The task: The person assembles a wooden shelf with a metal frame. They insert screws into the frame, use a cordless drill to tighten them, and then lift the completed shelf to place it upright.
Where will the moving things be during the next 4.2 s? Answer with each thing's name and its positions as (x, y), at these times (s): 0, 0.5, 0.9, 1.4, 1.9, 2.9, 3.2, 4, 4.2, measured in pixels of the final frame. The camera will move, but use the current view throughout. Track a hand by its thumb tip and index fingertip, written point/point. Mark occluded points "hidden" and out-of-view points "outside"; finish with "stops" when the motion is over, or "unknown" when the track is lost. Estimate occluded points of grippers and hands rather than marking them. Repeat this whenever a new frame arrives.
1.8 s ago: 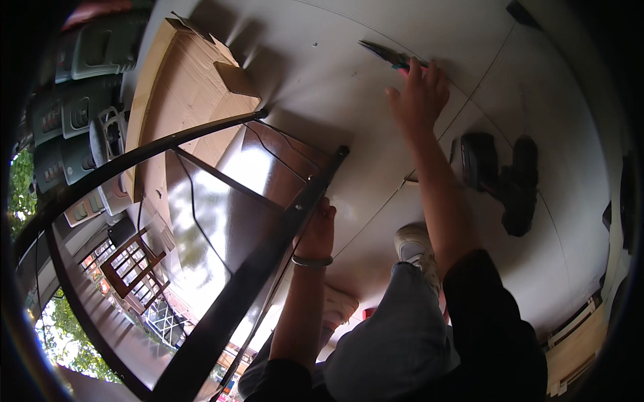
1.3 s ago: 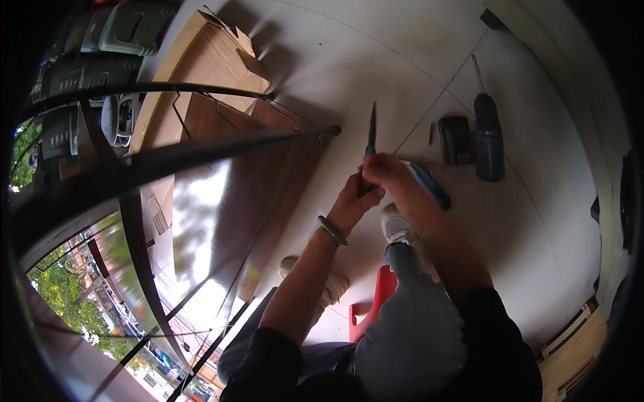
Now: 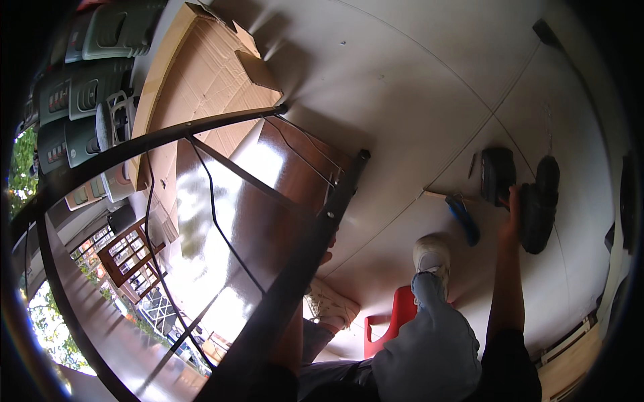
red and green needle-nose pliers: (320, 225) (327, 206) hidden hidden hidden hidden hidden hidden hidden
black cordless drill: (525, 199) (527, 199) (502, 233) (430, 253) (424, 254) stops
left hand: (331, 253)/(333, 221) (326, 249)/(323, 227) (316, 240)/(309, 217) (308, 234)/(301, 211) (312, 236)/(307, 211) (314, 234)/(305, 208) (306, 233)/(298, 210) (312, 229)/(310, 211) (312, 229)/(312, 212)
right hand: (510, 201)/(509, 188) (513, 203)/(515, 188) (487, 251)/(492, 218) (415, 274)/(411, 248) (414, 274)/(412, 246) (416, 273)/(412, 256) (415, 275)/(412, 256) (419, 270)/(412, 253) (414, 270)/(410, 255)

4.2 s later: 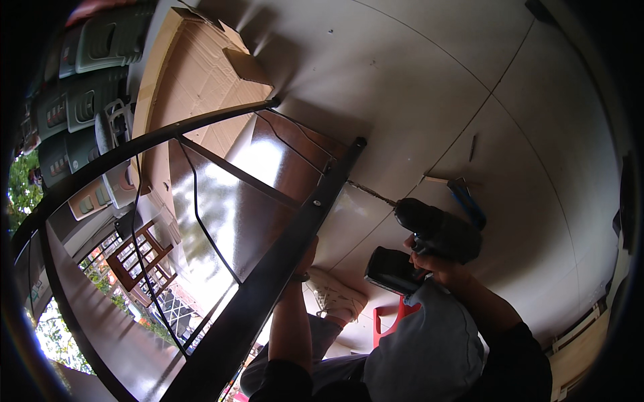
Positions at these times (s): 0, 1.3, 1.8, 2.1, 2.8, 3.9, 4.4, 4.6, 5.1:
red and green needle-nose pliers: hidden (319, 174) (305, 199) (289, 185) (281, 344) (135, 386) (133, 392) stops
black cordless drill: (426, 240) (423, 238) (419, 231) (405, 216) (460, 374) outside outside outside outside
left hand: (313, 222)/(311, 205) (309, 227)/(310, 216) (306, 223)/(308, 215) (301, 217)/(299, 206) (303, 366)/(294, 350) (171, 396)/(137, 372) (169, 394)/(149, 382) (166, 395)/(151, 388) (168, 395)/(149, 387)
right hand: (418, 259)/(413, 244) (412, 257)/(408, 242) (407, 251)/(404, 232) (397, 238)/(399, 211) (438, 376)/(456, 362) unknown

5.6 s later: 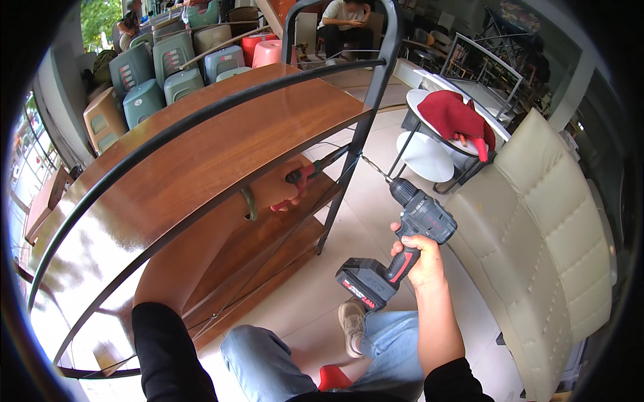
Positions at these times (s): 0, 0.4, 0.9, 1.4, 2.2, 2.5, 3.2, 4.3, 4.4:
red and green needle-nose pliers: (311, 169) (309, 169) (311, 170) (311, 170) (302, 166) (277, 248) (100, 366) (189, 378) (217, 376)
black cordless drill: (411, 238) (411, 236) (411, 235) (412, 235) (414, 242) (419, 246) (411, 271) (335, 379) (364, 394)
wooden shelf with black metal frame: (221, 187) (221, 187) (221, 187) (221, 187) (221, 187) (221, 187) (194, 236) (183, 272) (197, 272)
left hand: (294, 194)/(305, 182) (288, 191)/(302, 180) (290, 193)/(305, 178) (287, 193)/(306, 175) (288, 193)/(298, 175) (267, 287)/(271, 266) (118, 362)/(106, 360) (217, 386)/(183, 361) (248, 389)/(214, 361)
right hand: (408, 239)/(406, 217) (411, 237)/(406, 217) (410, 237)/(407, 216) (407, 237)/(405, 216) (411, 245)/(412, 220) (418, 247)/(421, 222) (415, 270)/(414, 237) (349, 388)/(327, 334) outside/(361, 361)

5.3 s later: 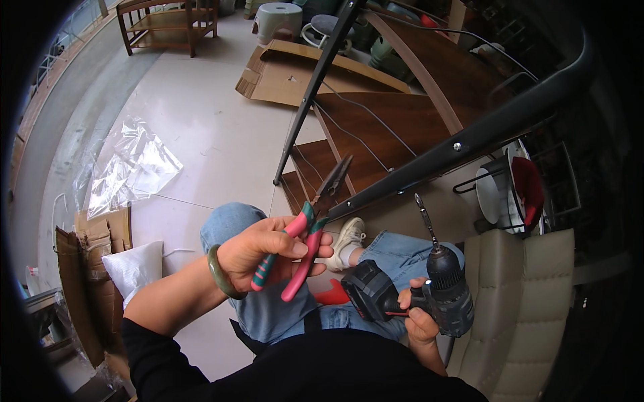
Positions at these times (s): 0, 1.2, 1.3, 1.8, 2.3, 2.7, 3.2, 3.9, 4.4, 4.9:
red and green needle-nose pliers: (312, 216) (325, 191) (325, 190) (325, 193) (324, 190) (324, 189) (325, 189) (322, 193) (274, 183) (272, 210)
black cordless drill: (425, 296) (422, 297) (421, 297) (415, 296) (415, 298) (417, 300) (415, 300) (408, 295) (403, 278) (354, 284)
left hand: (301, 254)/(318, 229) (284, 231)/(300, 215) (287, 226)/(301, 210) (287, 230)/(298, 218) (288, 226)/(292, 217) (285, 223)/(288, 216) (284, 224)/(293, 215) (285, 228)/(302, 219) (254, 222)/(267, 199) (263, 229)/(270, 228)
right hand: (413, 314)/(426, 274) (409, 316)/(419, 280) (408, 316)/(417, 281) (400, 314)/(408, 282) (397, 311)/(410, 295) (395, 307)/(403, 311) (393, 306)/(401, 309) (394, 309)/(401, 298) (413, 271)/(411, 255) (372, 266)/(355, 266)

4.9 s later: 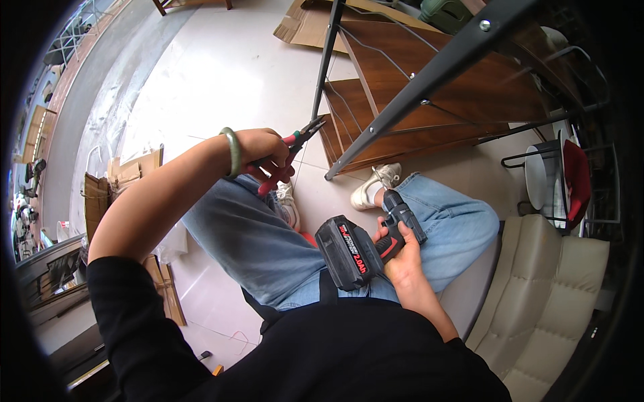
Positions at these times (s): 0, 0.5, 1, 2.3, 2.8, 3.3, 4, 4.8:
red and green needle-nose pliers: (293, 144) (294, 160) (305, 161) (308, 162) (310, 160) (313, 161) (311, 160) (307, 156)
black cordless drill: (377, 239) (358, 236) (353, 238) (350, 232) (339, 234) (343, 235) (338, 233) (334, 233)
left hand: (281, 163)/(290, 164) (283, 169)/(286, 172) (291, 171)/(297, 172) (293, 168)/(297, 168) (294, 167)/(297, 168) (293, 169)/(298, 170) (293, 168)/(299, 166) (289, 162)/(297, 160)
right hand: (400, 221)/(382, 219) (375, 218)/(359, 220) (371, 217)/(354, 218) (366, 214)/(351, 213) (353, 212)/(333, 223) (346, 213)/(326, 227) (342, 210)/(326, 222) (341, 210)/(335, 222)

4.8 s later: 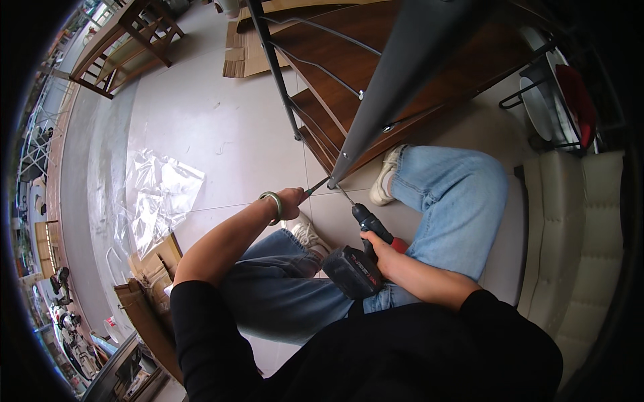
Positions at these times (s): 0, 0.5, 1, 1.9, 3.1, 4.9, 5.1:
red and green needle-nose pliers: (308, 192) (283, 190) (327, 199) (426, 107) (432, 100) (425, 101) (426, 100)
black cordless drill: (362, 254) (357, 249) (390, 248) (507, 176) (483, 168) stops
left hand: (293, 206)/(300, 199) (275, 208)/(280, 205) (310, 219)/(314, 218) (419, 121)/(423, 112) (428, 108)/(423, 94) (407, 112)/(418, 96) (409, 112)/(421, 96)
right hand: (361, 232)/(360, 242) (359, 228)/(345, 244) (400, 220)/(388, 246) (506, 175)/(507, 163) (484, 163)/(485, 154) (486, 156)/(482, 148) (486, 156)/(483, 147)

